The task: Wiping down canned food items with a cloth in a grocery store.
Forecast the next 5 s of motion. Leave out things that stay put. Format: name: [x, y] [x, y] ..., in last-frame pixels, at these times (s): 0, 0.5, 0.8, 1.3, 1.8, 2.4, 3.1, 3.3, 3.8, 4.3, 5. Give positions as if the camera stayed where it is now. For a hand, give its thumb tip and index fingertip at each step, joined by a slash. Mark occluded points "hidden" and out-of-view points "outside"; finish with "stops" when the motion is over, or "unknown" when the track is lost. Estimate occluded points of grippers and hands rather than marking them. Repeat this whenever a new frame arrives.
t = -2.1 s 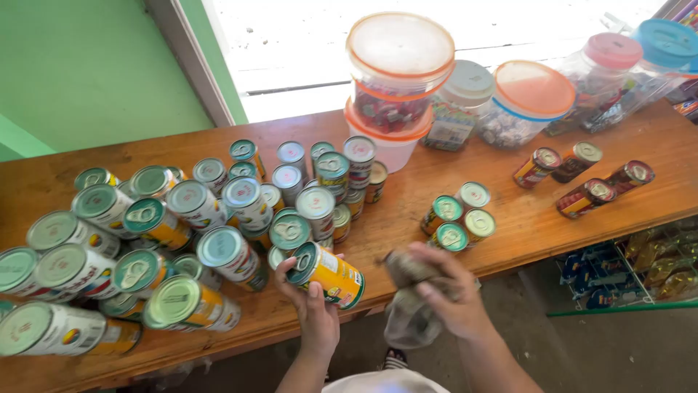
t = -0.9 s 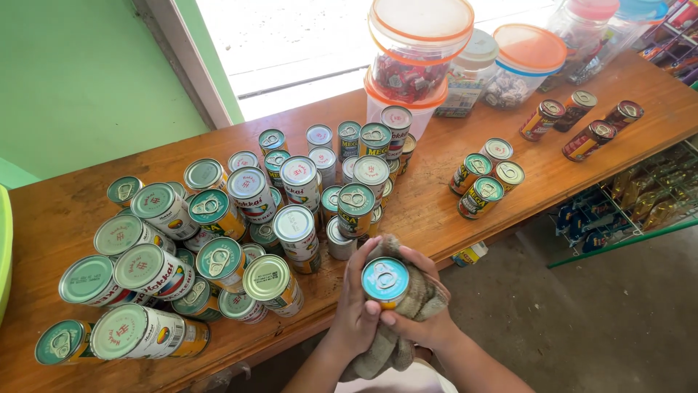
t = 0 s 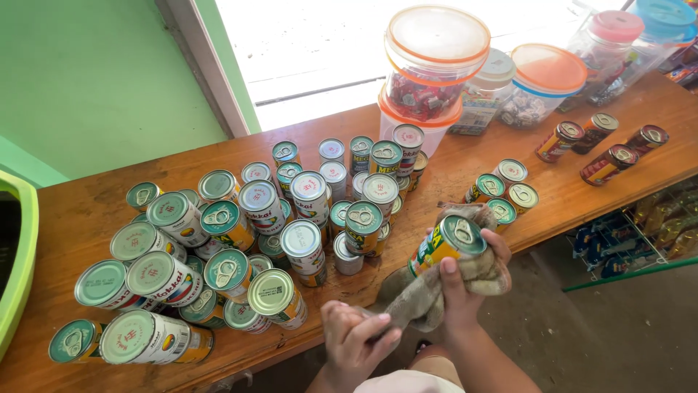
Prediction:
grey-brown cleaning cloth: [436, 289] [396, 299] [395, 285] [451, 287] [565, 249] [555, 266] [480, 274] [456, 263] [413, 269] [410, 258] [406, 271]
yellow can with green pull-tab lid: [447, 245] [361, 283] [367, 286] [410, 263] [446, 230] [445, 218] stops
yellow can with green pull-tab lid: [363, 227] [363, 227] [363, 227] [363, 227] [363, 227] [357, 220] [412, 269] [430, 268] [398, 263] hidden hidden
left hand: [400, 327]/[387, 318] [377, 320]/[347, 252] [390, 327]/[351, 244] [428, 276]/[405, 240] [464, 238]/[438, 212] [395, 217]/[344, 224] [421, 279]/[390, 263] [443, 280]/[414, 238] [405, 269]/[397, 236] [414, 260]/[400, 235] [401, 260]/[394, 238]
right hand: [446, 262]/[484, 235] [397, 286]/[405, 254] [380, 315]/[382, 251] [437, 268]/[456, 252] [572, 235]/[592, 220] [549, 267]/[584, 241] [480, 268]/[515, 245] [439, 260]/[450, 230] [403, 277]/[405, 256] [395, 256]/[404, 236] [392, 256]/[404, 239]

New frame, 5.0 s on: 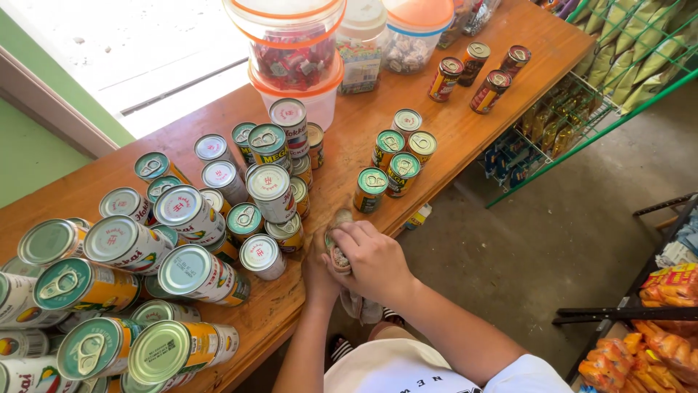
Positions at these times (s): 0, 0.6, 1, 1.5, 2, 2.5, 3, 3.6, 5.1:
grey-brown cleaning cloth: [345, 267] [353, 267] [352, 290] [361, 279] [353, 274] [360, 282] [350, 285] [356, 288] [355, 280]
left hand: [343, 249]/[328, 228] [348, 255]/[325, 228] [351, 251]/[341, 229] [351, 251]/[326, 234] [349, 247]/[337, 232] [355, 257]/[333, 235] [352, 248]/[335, 237] [352, 242]/[344, 241] [353, 241]/[338, 232]
right hand: [326, 256]/[333, 233] [334, 263]/[330, 246] [321, 250]/[345, 228] [326, 262]/[333, 252] [325, 247]/[340, 235] [322, 254]/[337, 236] [309, 249]/[335, 235] [312, 254]/[334, 237] [314, 258]/[331, 236]

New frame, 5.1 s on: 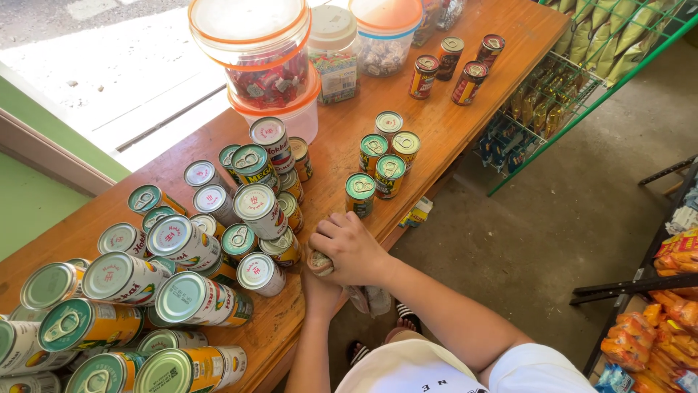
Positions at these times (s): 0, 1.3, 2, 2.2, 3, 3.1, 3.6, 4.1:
grey-brown cleaning cloth: [349, 286] [331, 281] [344, 293] [343, 293] [352, 295] [348, 296] [341, 294] [343, 292]
left hand: [344, 247]/[329, 239] [351, 270]/[330, 245] [347, 263]/[331, 242] [345, 263]/[330, 243] [353, 257]/[335, 238] [349, 259]/[331, 240] [333, 253]/[334, 247] [342, 254]/[332, 237]
right hand: [305, 269]/[320, 245] [311, 276]/[298, 253] [323, 275]/[304, 260] [317, 276]/[305, 265] [336, 280]/[326, 256] [335, 292]/[324, 275] [321, 274]/[311, 245] [327, 281]/[321, 245]

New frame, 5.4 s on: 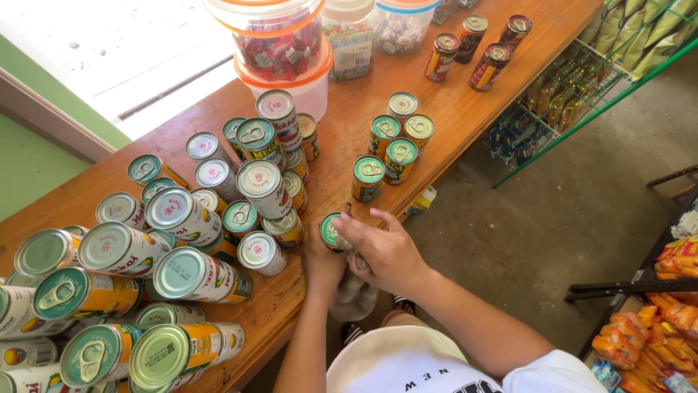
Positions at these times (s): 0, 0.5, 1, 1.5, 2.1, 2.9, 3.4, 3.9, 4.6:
grey-brown cleaning cloth: [354, 286] [398, 243] [384, 254] [394, 237] [382, 236] [379, 240] [369, 249] [363, 243] [374, 260]
yellow can with green pull-tab lid: [335, 235] [336, 234] [346, 236] [348, 247] [350, 247] stops
left hand: [354, 240]/[331, 219] [359, 237]/[329, 218] [361, 242]/[332, 220] [361, 243]/[338, 227] [366, 240]/[341, 229] [370, 241]/[344, 229] [373, 242]/[346, 231] [367, 237]/[342, 227] [369, 238]/[345, 226]
right hand: [354, 252]/[334, 221] [395, 219]/[407, 190] [364, 238]/[370, 194] [377, 235]/[374, 219] [367, 232]/[362, 219] [373, 242]/[365, 226] [380, 237]/[375, 235] [365, 238]/[348, 227] [373, 237]/[366, 225]

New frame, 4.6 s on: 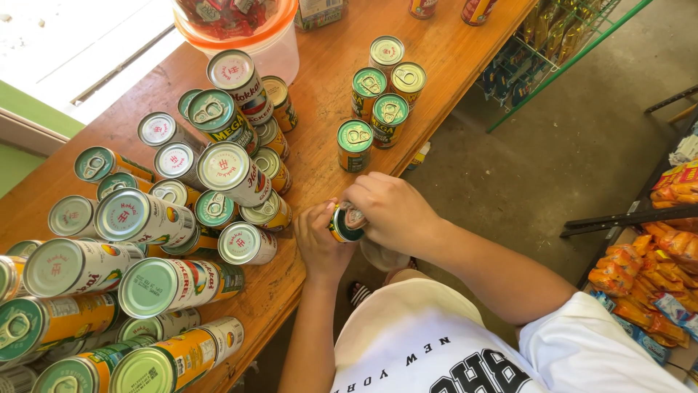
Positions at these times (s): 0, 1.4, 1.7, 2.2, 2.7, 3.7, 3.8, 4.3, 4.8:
grey-brown cleaning cloth: [369, 240] [373, 187] [354, 254] [377, 206] [350, 261] [351, 218] [355, 227] [348, 207] [365, 192]
yellow can with green pull-tab lid: [345, 223] hidden [323, 221] [328, 222] [326, 220] [320, 214] stops
left hand: [362, 214]/[334, 205] [346, 223]/[316, 210] [348, 222]/[321, 206] [347, 224]/[315, 205] [348, 221]/[318, 205] [342, 215]/[306, 202] [340, 215]/[301, 199] [337, 221]/[304, 202] [339, 225]/[304, 210]
right hand: [365, 214]/[356, 203] [315, 215]/[326, 219] [332, 240]/[343, 243] [362, 203]/[356, 194] [331, 244]/[333, 242] [344, 222]/[346, 199] [344, 224]/[347, 200] [314, 193]/[313, 178] [320, 196]/[293, 186]

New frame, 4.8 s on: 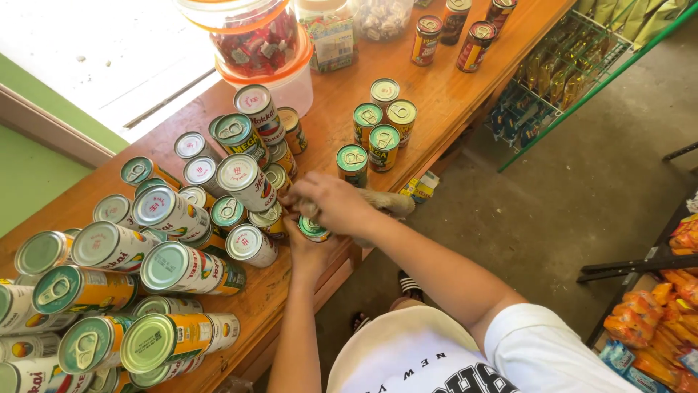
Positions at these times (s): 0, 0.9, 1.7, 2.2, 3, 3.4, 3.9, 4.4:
grey-brown cleaning cloth: [354, 204] [353, 225] [314, 288] [437, 239] [455, 190] [460, 206] [443, 213] [462, 211]
yellow can with green pull-tab lid: [313, 228] [347, 268] [283, 272] [391, 238] [448, 230] [434, 231] [421, 207] [433, 212]
left hand: [333, 236]/[303, 221] [306, 253]/[339, 239] [239, 181]/[294, 173] [359, 216]/[374, 201] [428, 216]/[430, 205] [409, 219]/[403, 205] [416, 212]/[400, 193] [432, 211]/[416, 201]
right hand: [314, 207]/[291, 196] [345, 233]/[339, 200] [323, 337]/[285, 254] [399, 189]/[376, 172] [469, 180]/[432, 164] [466, 188]/[426, 167] [442, 225]/[438, 186] [466, 212]/[450, 175]

